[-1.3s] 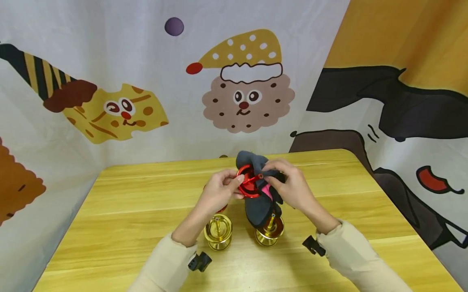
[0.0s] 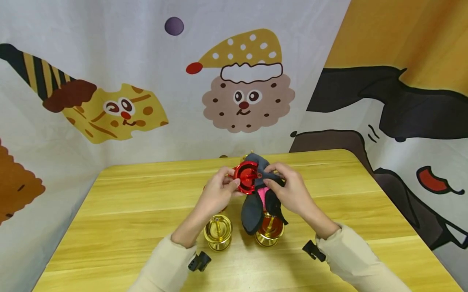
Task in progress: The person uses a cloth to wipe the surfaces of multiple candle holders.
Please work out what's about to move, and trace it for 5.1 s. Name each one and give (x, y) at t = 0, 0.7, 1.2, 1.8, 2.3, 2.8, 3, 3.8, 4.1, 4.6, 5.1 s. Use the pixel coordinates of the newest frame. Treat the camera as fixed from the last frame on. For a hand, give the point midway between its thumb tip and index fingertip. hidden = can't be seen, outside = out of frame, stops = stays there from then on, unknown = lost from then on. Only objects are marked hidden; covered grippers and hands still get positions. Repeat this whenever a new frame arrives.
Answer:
left hand: (241, 179) (239, 180) (236, 178) (232, 164) (242, 170) (247, 180) (248, 181) stops
right hand: (266, 177) (261, 184) (272, 172) (265, 178) (267, 176) (262, 176) (261, 179) (262, 181) (263, 179) (265, 181) (259, 185)

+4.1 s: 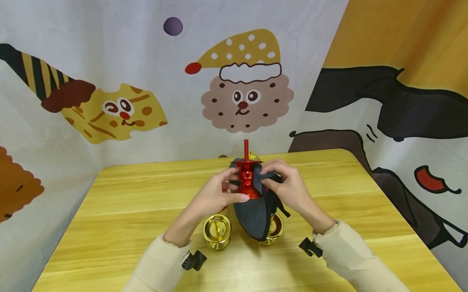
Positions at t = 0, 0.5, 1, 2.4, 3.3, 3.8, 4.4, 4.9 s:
red metallic candle holder: (247, 177) (248, 176) (243, 177) (248, 180) (201, 158) (199, 174) (206, 172) (214, 168)
gray and pink cloth: (260, 204) (259, 205) (258, 204) (262, 204) (295, 172) (304, 188) (301, 191) (302, 192)
left hand: (247, 182) (244, 181) (247, 184) (241, 177) (190, 154) (190, 171) (197, 176) (204, 171)
right hand: (262, 179) (264, 181) (257, 185) (264, 183) (311, 157) (319, 171) (316, 177) (318, 176)

